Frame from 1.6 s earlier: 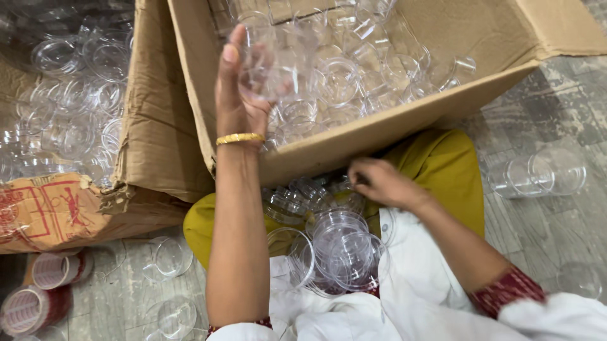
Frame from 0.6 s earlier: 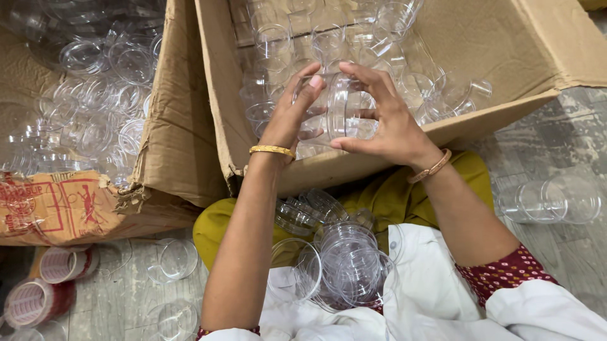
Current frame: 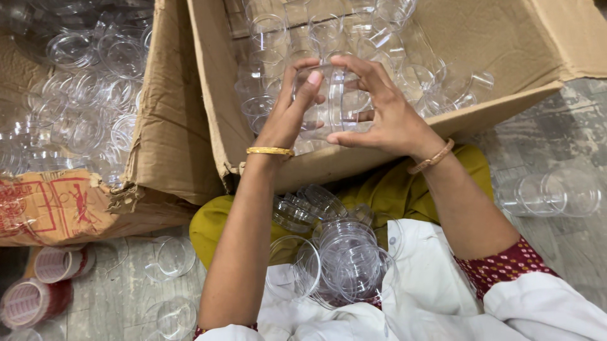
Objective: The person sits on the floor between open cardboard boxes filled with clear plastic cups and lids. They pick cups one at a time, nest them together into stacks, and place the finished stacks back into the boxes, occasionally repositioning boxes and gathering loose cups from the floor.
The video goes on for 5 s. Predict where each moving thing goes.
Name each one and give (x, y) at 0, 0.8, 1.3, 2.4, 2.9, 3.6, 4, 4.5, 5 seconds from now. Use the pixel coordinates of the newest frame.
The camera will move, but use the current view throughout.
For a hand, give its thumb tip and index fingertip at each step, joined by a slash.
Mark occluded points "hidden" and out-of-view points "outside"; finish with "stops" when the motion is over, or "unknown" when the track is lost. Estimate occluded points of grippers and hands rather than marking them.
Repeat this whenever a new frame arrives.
clear plastic cup: (318, 99) (575, 186) (587, 189) stops
clear round plastic lid: (340, 99) (595, 186) (605, 186) stops
clear plastic cup: hidden hidden hidden (329, 73) (333, 80) (321, 90) (321, 93) (333, 88) outside
clear round plastic lid: hidden hidden hidden (443, 42) (362, 75) (352, 83) (344, 87) (363, 81) outside
left hand: (313, 76)/(315, 62) (297, 82)/(302, 71) (313, 93)/(317, 87) (319, 108)/(301, 89) (345, 78)/(303, 22) (306, 69)/(305, 52) (308, 72)/(307, 58) (317, 64)/(321, 51) (280, 127)/(286, 123)
right hand: (332, 143)/(336, 58) (549, 197)/(603, 169) (547, 181)/(595, 161) (435, 69)/(431, 37) (351, 120)/(356, 34) (349, 128)/(357, 41) (345, 133)/(345, 50) (346, 129)/(357, 41) outside

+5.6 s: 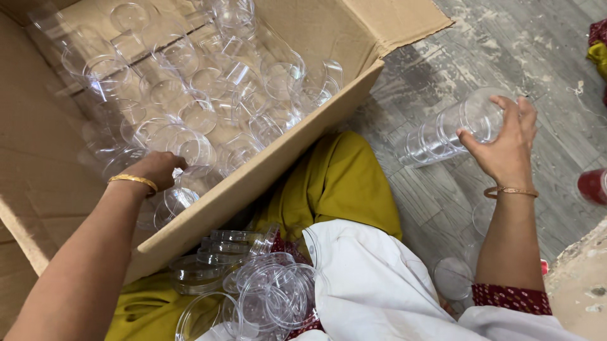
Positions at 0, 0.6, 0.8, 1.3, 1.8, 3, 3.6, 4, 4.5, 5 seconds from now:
clear plastic cup: (473, 118) (489, 112) stops
clear round plastic lid: (487, 113) (498, 107) stops
clear plastic cup: (188, 156) (133, 105) (78, 90) (123, 178) (142, 147) (149, 157) (155, 163) (171, 149) (515, 103) (514, 98)
clear round plastic lid: hidden hidden hidden (274, 133) (194, 119) (191, 132) (195, 137) (237, 112) (528, 92) (525, 89)
left hand: (167, 176)/(187, 166) (145, 109)/(148, 110) (59, 103)/(74, 109) (140, 161)/(98, 90) (133, 120)/(118, 91) (148, 119)/(164, 105) (152, 123)/(167, 108) (138, 128)/(150, 97) (161, 188)/(148, 157) (153, 167)/(122, 126)
right hand: (460, 136)/(498, 101) (361, 167)/(355, 150) (287, 227)/(267, 212) (299, 123)/(276, 93) (207, 153)/(198, 89) (216, 179)/(169, 97) (220, 181)/(168, 97) (244, 167)/(231, 60) (488, 118)/(535, 73) (504, 108)/(551, 77)

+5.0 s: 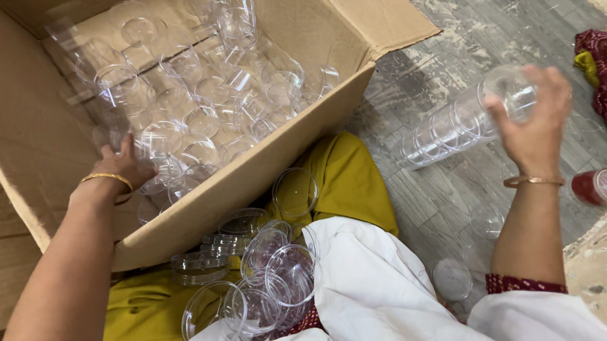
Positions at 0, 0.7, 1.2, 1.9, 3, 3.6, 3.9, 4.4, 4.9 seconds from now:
clear plastic cup: (460, 123) (470, 98) hidden hidden hidden hidden hidden hidden hidden
clear round plastic lid: (470, 117) (480, 93) hidden hidden hidden hidden hidden hidden hidden
clear plastic cup: (482, 111) (492, 85) (461, 12) hidden hidden hidden hidden hidden hidden
clear round plastic lid: (491, 104) (501, 81) (470, 1) hidden hidden hidden hidden hidden hidden
clear plastic cup: (499, 99) (510, 75) outside outside hidden hidden hidden hidden hidden
clear round plastic lid: (510, 92) (522, 74) outside hidden hidden hidden hidden hidden hidden
stack of clear lidded cups: (429, 141) (437, 119) (433, 40) (434, 3) hidden hidden hidden hidden hidden
clear plastic cup: (150, 152) (143, 163) (139, 178) (140, 176) (151, 129) (168, 138) (162, 139) (159, 149) (292, 97)
clear round plastic lid: hidden hidden hidden hidden (173, 112) (172, 132) (164, 137) (164, 144) (313, 80)
left hand: (157, 172)/(129, 132) (154, 180)/(124, 143) (148, 197)/(118, 158) (138, 192)/(118, 182) (158, 129)/(118, 90) (141, 120)/(146, 107) (154, 125)/(151, 105) (155, 129)/(153, 106) (167, 128)/(157, 98)
right hand: (492, 110)/(533, 80) (404, 144)/(437, 136) (416, 70)/(430, 62) (398, 91)/(395, 87) (198, 114)/(199, 89) (200, 167)/(178, 72) (201, 171)/(169, 84) (204, 180)/(169, 96) (306, 144)/(340, 58)

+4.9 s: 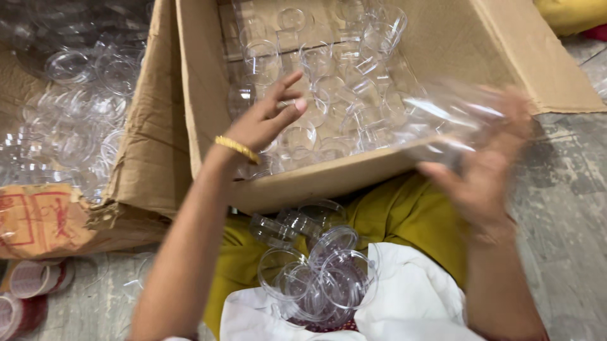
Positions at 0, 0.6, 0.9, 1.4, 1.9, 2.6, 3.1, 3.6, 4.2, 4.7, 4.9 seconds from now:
clear plastic cup: (436, 123) (492, 190) (489, 197) stops
clear round plastic lid: (474, 116) (498, 189) (496, 195) stops
clear plastic cup: hidden hidden (287, 107) (305, 129) (298, 111) (298, 119) (541, 173) (498, 192) (509, 194) stops
clear round plastic lid: hidden hidden hidden (385, 100) (326, 109) (316, 118) (575, 173) (509, 189) (519, 192) stops
clear plastic cup: hidden hidden hidden hidden hidden hidden hidden hidden (268, 127) (268, 81) (291, 94)
clear round plastic lid: hidden hidden hidden hidden hidden hidden hidden hidden hidden (327, 244) (350, 196)
left hand: (297, 108)/(295, 81) (259, 148)/(261, 139) (281, 107)/(279, 114) (295, 146)/(279, 103) (277, 98)/(283, 78) (292, 100)/(296, 81) (277, 130)/(278, 117) (258, 161)/(271, 163) (255, 133)/(259, 132) (269, 91)/(267, 80) (281, 102)/(278, 97)
right hand: (419, 170)/(492, 103) (469, 194)/(503, 175) (378, 202)/(377, 194) (407, 117)/(411, 103) (319, 150)/(344, 71) (317, 160)/(327, 75) (519, 190)/(580, 166) (483, 209)/(515, 183) (474, 193)/(487, 181) (337, 246)/(332, 227) (372, 211)/(366, 191)

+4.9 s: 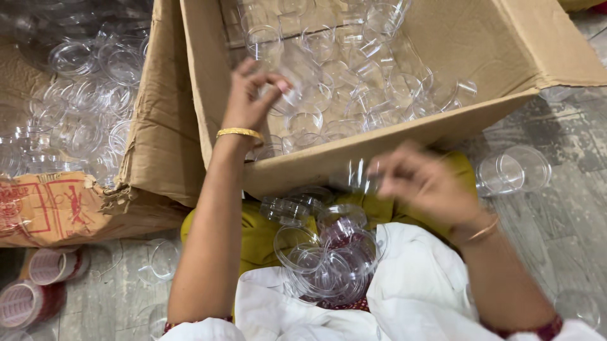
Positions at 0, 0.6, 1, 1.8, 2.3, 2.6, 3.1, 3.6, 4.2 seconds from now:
clear plastic cup: (296, 78) (293, 85) (304, 98) (302, 106) (302, 108) (311, 105) (577, 161) (531, 164) (537, 160)
clear round plastic lid: (358, 176) (326, 88) (328, 92) (325, 98) (321, 101) (329, 98) (605, 163) (544, 160) (550, 157)
left hand: (286, 86)/(283, 81) (309, 102)/(275, 40) (303, 89)/(288, 56) (324, 119)/(299, 51) (332, 141)/(313, 69) (332, 138)/(312, 68) (313, 120)/(303, 64) (309, 118)/(308, 84) (287, 127)/(289, 108)
right hand: (380, 190)/(373, 171) (332, 131)/(333, 56) (330, 132)/(335, 49) (331, 132)/(324, 63) (335, 133)/(323, 68) (323, 130)/(319, 59) (551, 176)/outside (511, 176)/(551, 148) (366, 229)/(360, 196)

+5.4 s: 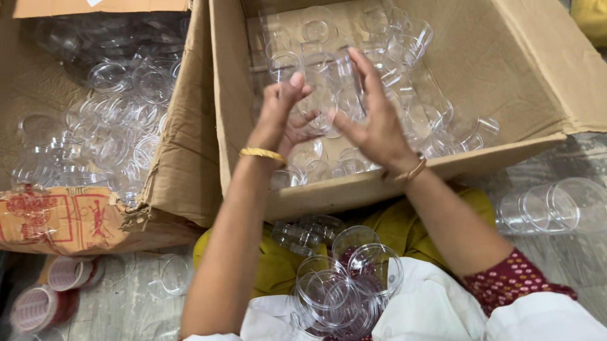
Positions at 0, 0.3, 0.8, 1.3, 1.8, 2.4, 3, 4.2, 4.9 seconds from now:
clear plastic cup: (311, 87) (309, 114) (313, 121) (315, 124) (313, 127) (500, 130) (586, 198) (599, 212) hidden
clear round plastic lid: (347, 87) (346, 102) (334, 120) (335, 121) (332, 126) (547, 141) (603, 195) hidden hidden
clear plastic cup: hidden hidden hidden hidden hidden hidden hidden (309, 155) (340, 81)
left hand: (300, 84)/(293, 82) (292, 105)/(294, 71) (301, 97)/(305, 82) (307, 103)/(310, 87) (308, 107)/(311, 88) (311, 114)/(298, 75) (322, 125)/(324, 111) (323, 145)/(321, 129) (339, 80)/(340, 44)
right hand: (339, 107)/(358, 54) (348, 129)/(359, 84) (331, 155)/(339, 82) (330, 155)/(338, 83) (329, 161)/(334, 90) (483, 173)/(565, 112) (561, 205)/outside (456, 153)/(420, 127) (378, 68)/(393, 62)

